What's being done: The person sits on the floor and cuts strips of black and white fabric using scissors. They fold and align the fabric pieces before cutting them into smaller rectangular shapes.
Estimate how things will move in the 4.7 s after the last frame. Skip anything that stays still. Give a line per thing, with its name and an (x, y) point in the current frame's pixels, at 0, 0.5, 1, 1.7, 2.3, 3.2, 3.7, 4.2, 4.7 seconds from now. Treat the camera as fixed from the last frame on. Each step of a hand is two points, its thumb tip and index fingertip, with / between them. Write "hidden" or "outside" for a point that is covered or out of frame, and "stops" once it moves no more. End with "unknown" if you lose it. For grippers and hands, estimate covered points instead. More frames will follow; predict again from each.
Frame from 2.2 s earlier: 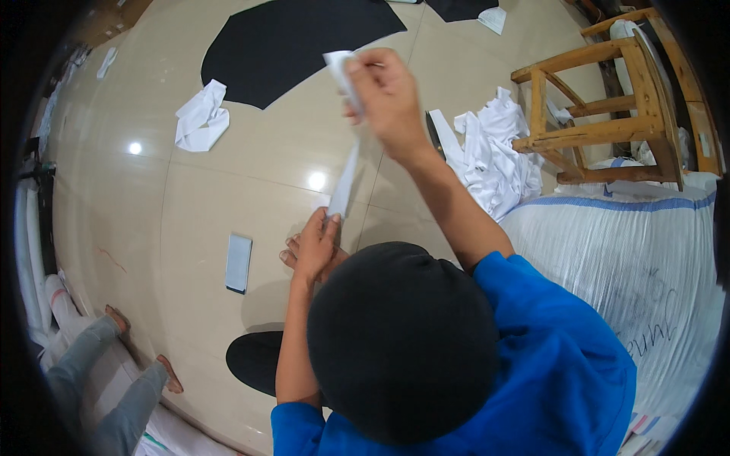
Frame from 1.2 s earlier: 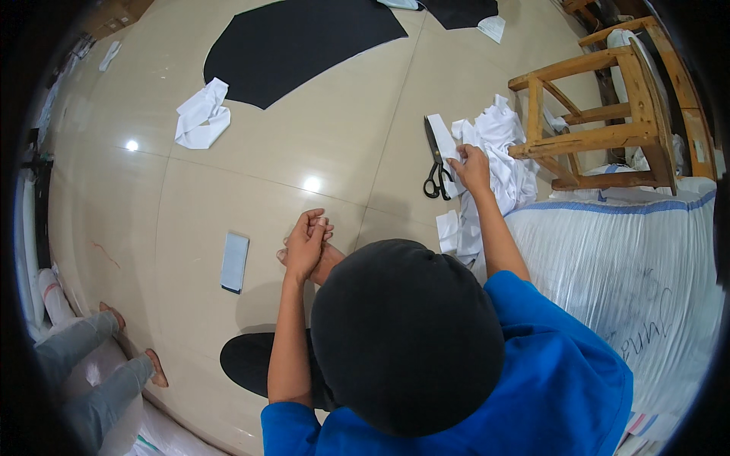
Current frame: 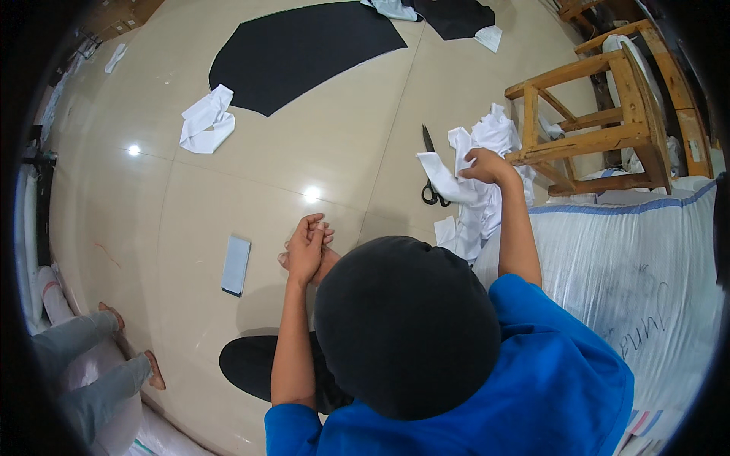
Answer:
crumpled bunch of white fabric scraps: (494, 132) (493, 136) (493, 131) (481, 121) (471, 120) stops
long wide white fabric strip: hidden hidden hidden hidden (494, 158) (514, 117) (484, 104) (369, 153) (260, 210)
left hand: (321, 224)/(324, 218) (319, 225)/(322, 218) (320, 224)/(322, 217) (320, 223)/(323, 215) (314, 227)/(316, 219) (321, 223)/(322, 215) (319, 225)/(321, 217) (330, 150)/(341, 136) (178, 197)/(187, 188)
right hand: (466, 174)/(468, 161) (462, 165)/(474, 157) (484, 149)/(492, 148) (487, 134)/(488, 129) (486, 148)/(486, 150) (557, 93)/(544, 97) (530, 70)/(514, 69) (371, 96)/(361, 118) (331, 227)/(329, 213)

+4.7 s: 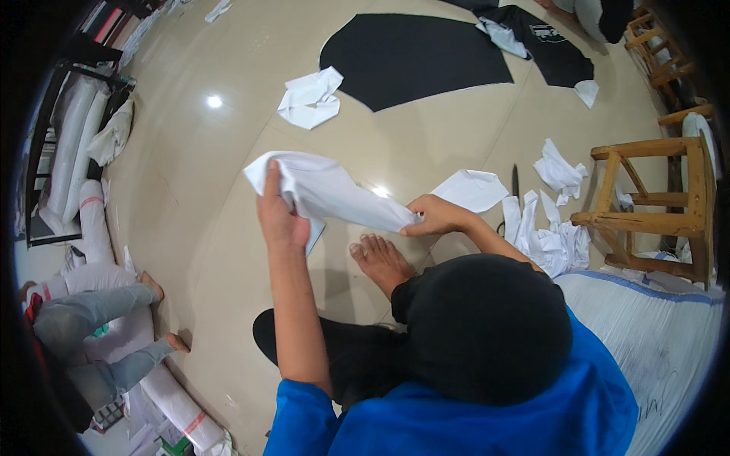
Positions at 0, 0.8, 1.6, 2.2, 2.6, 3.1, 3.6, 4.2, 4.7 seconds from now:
long wide white fabric strip: (348, 199) (361, 212) (371, 196) (371, 183) (373, 190) (390, 175) (418, 165) stops
left hand: (272, 163)/(283, 158) (229, 235)/(229, 234) (254, 227)/(244, 224) (251, 220)/(239, 221) (261, 232)/(241, 230) (277, 202)/(275, 197) (309, 178)/(305, 173) (320, 177)/(315, 168) (331, 168)/(329, 161)
right hand: (407, 234)/(407, 221) (461, 188)/(461, 186) (500, 141)/(496, 144) (496, 132)/(499, 138) (501, 137)/(505, 142) (522, 123)/(527, 128) (558, 117)/(563, 121) (493, 101)/(492, 107) (550, 111)/(546, 115)

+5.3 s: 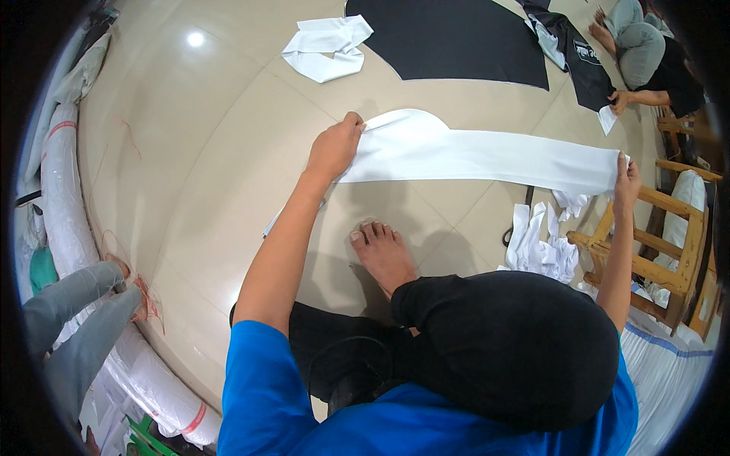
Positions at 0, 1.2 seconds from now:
long wide white fabric strip: (473, 154) (393, 141)
left hand: (362, 133)/(355, 126) (347, 150)/(338, 146)
right hand: (621, 154)/(615, 154) (386, 156)/(385, 146)

